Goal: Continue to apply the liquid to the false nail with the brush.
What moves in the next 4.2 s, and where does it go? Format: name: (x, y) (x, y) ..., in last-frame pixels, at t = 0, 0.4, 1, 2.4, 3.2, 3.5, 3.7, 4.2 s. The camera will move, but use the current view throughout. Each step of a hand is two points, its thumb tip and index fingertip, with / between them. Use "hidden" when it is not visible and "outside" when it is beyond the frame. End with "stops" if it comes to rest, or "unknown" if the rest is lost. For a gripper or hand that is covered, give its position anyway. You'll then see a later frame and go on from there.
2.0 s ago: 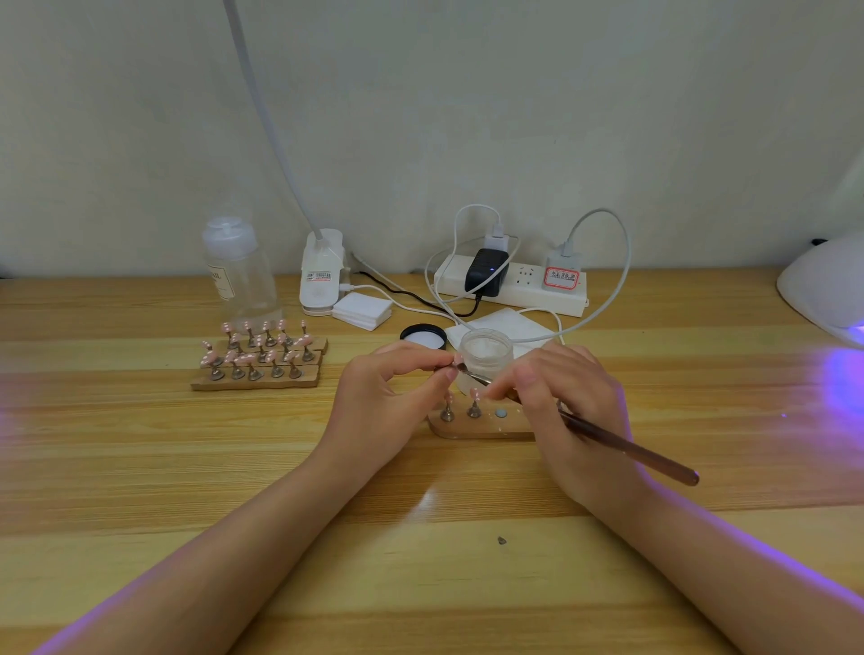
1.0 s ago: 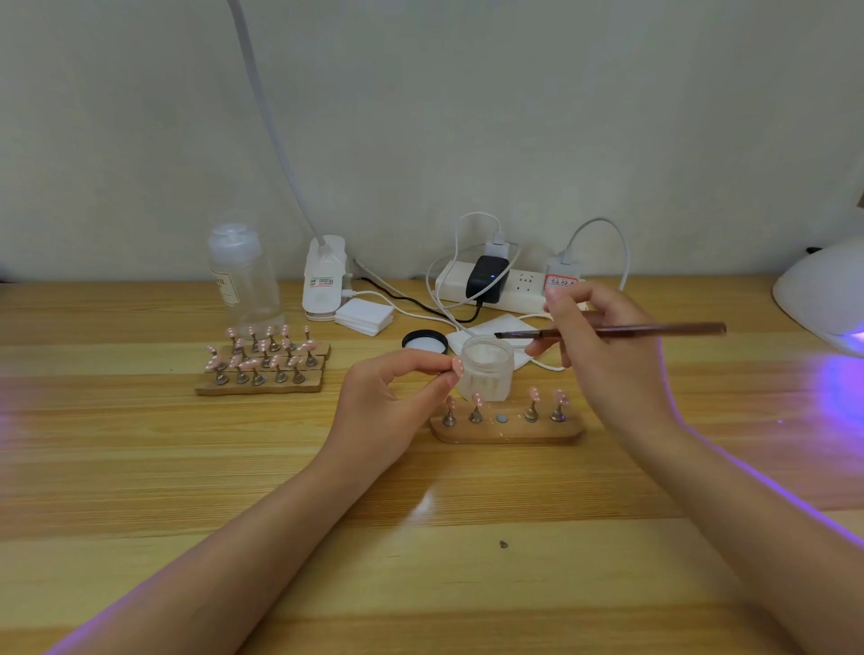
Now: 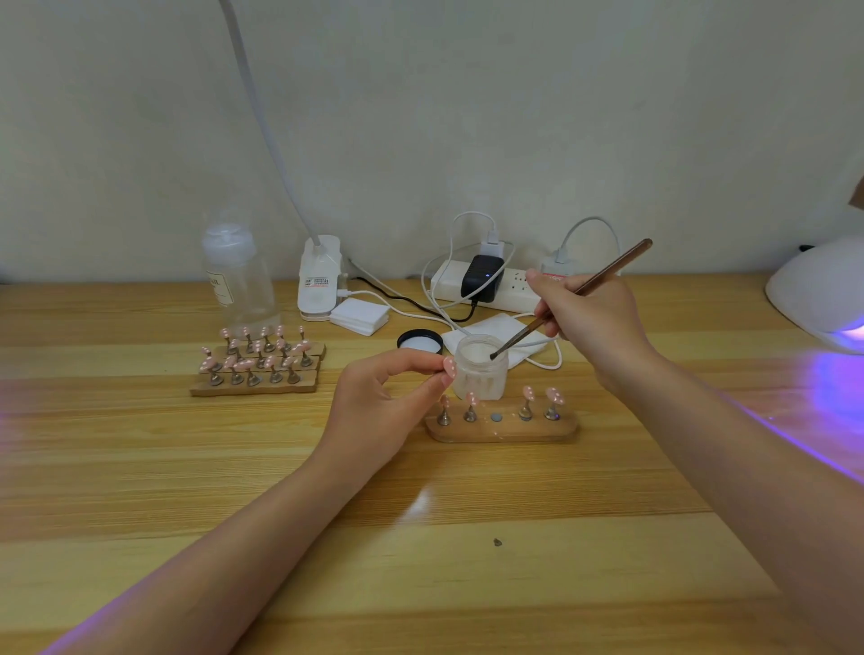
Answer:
brown nail brush: (571, 298) (592, 296) (580, 375) (580, 423) (551, 419) (573, 422) (553, 417) (552, 419)
right hand: (528, 268)/(531, 310) (545, 271)/(548, 306) (530, 311)/(504, 349) (518, 357)/(491, 403) (498, 355)/(476, 385) (523, 351)/(490, 397) (503, 352)/(477, 385) (503, 352)/(480, 383)

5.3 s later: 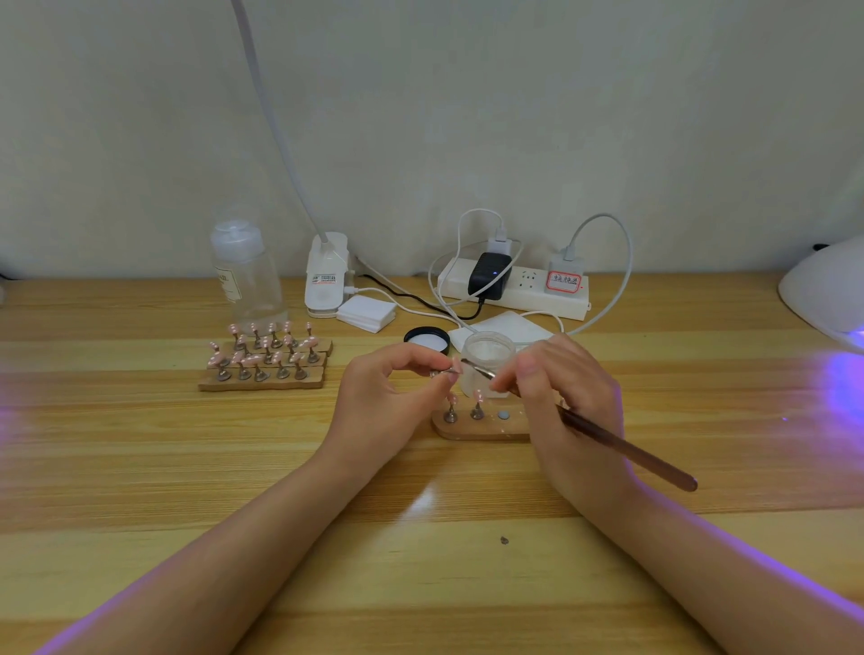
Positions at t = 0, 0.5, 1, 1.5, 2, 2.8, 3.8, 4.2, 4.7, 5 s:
brown nail brush: (579, 423) (576, 422) (562, 421) (559, 417) (565, 417) (561, 414) (557, 416) (583, 425) (580, 420) (559, 413)
left hand: (458, 373)/(461, 364) (456, 375)/(461, 365) (457, 374)/(460, 364) (457, 373)/(460, 365) (457, 371)/(460, 363) (458, 373)/(461, 363) (460, 371)/(465, 353) (457, 367)/(464, 347) stops

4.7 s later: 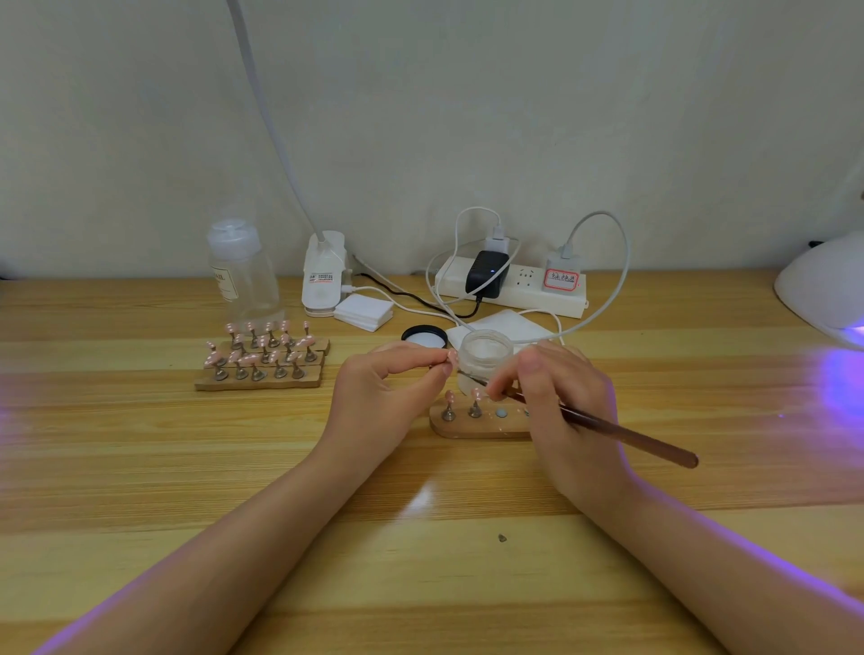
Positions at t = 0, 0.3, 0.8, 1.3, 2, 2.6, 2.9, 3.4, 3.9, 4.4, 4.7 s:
brown nail brush: (578, 417) (557, 411) (568, 414) (581, 417) (573, 413) (577, 415) (571, 414) (566, 410) (586, 413) (571, 421) (564, 413)
right hand: (529, 348)/(492, 394) (512, 345)/(482, 379) (525, 343)/(489, 381) (538, 344)/(497, 390) (533, 342)/(491, 381) (534, 344)/(492, 385) (525, 348)/(489, 393) (519, 346)/(484, 387) (543, 342)/(501, 381) (520, 351)/(484, 401) (524, 345)/(486, 382)

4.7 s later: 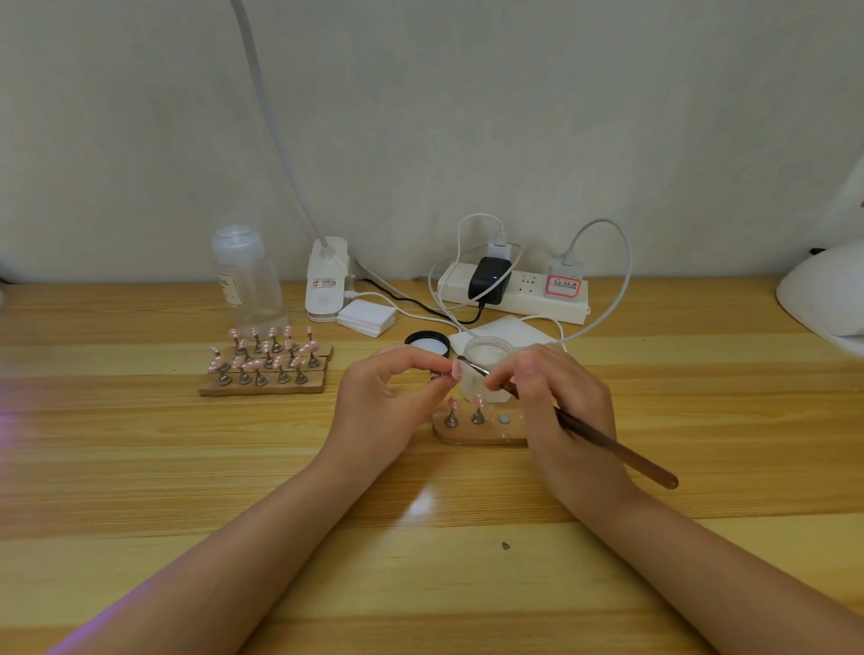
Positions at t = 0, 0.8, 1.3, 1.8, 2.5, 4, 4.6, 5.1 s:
brown nail brush: (567, 420) (565, 426) (561, 424) (595, 421) (535, 403) (571, 409) (588, 401) (579, 409)
pink false nail on metal peg: (455, 369) (456, 372) (456, 371) (450, 366) (467, 377) (508, 406) (491, 407) (491, 407)
left hand: (461, 376)/(464, 365) (458, 379)/(462, 364) (459, 378)/(463, 366) (456, 374)/(460, 358) (471, 388)/(478, 357) (492, 438)/(480, 386) (474, 436)/(465, 383) (473, 437)/(465, 380)
right hand: (527, 353)/(490, 389) (519, 356)/(484, 396) (516, 355)/(482, 392) (554, 350)/(504, 392) (459, 395)/(470, 350) (496, 415)/(507, 392) (517, 411)/(524, 391) (511, 412)/(518, 393)

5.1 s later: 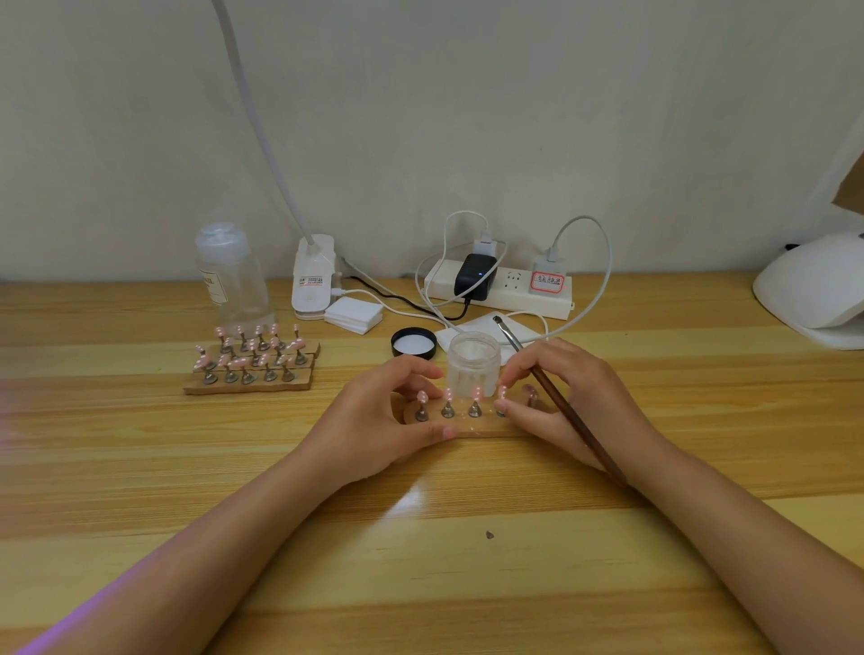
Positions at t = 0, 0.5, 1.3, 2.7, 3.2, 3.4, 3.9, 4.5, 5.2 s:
brown nail brush: (560, 401) (561, 396) (561, 387) (573, 294) (598, 315) (566, 388) (549, 411) stops
pink false nail on metal peg: (502, 398) (500, 386) (440, 365) (437, 358) stops
left hand: (458, 430)/(450, 375) (473, 432)/(459, 356) (458, 377)/(457, 350) (442, 375)/(450, 356) (440, 372)/(451, 353) (437, 372)/(449, 351) stops
right hand: (496, 406)/(502, 386) (488, 393)/(499, 374) (490, 336)/(481, 330) (522, 271)/(546, 303) (565, 262)/(529, 296) (511, 334)/(491, 361) (512, 344)/(474, 377) (515, 349)/(475, 388) (514, 347)/(474, 390)

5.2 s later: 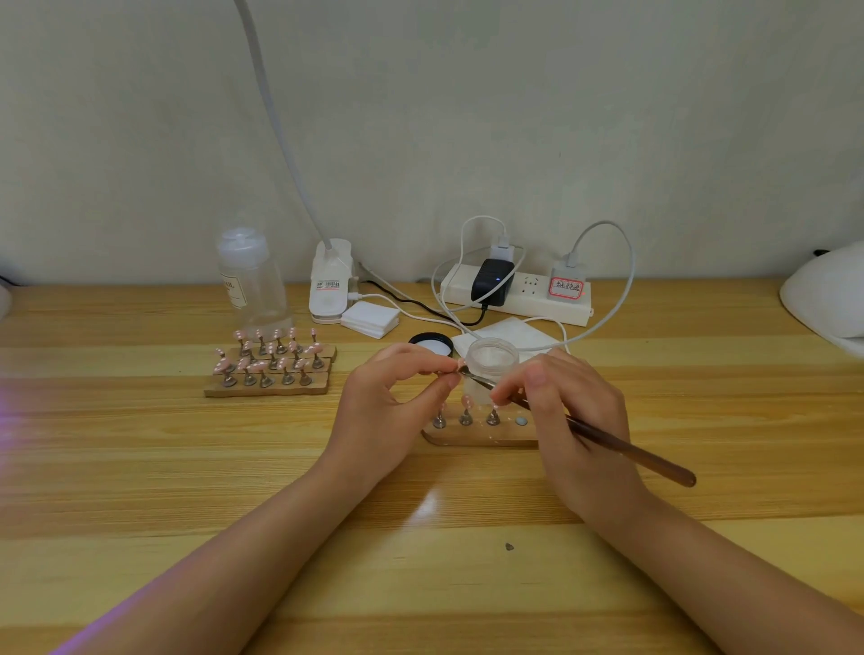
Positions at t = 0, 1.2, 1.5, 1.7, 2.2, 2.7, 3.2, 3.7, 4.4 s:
brown nail brush: (578, 425) (572, 415) (588, 421) (596, 421) (589, 421) (571, 416) (602, 419) (588, 418) (577, 422)
right hand: (537, 355)/(494, 398) (538, 354)/(494, 384) (554, 354)/(503, 396) (564, 351)/(510, 387) (553, 354)/(504, 399) (539, 352)/(494, 386) (568, 351)/(514, 393) (554, 351)/(503, 396) (545, 357)/(497, 386)

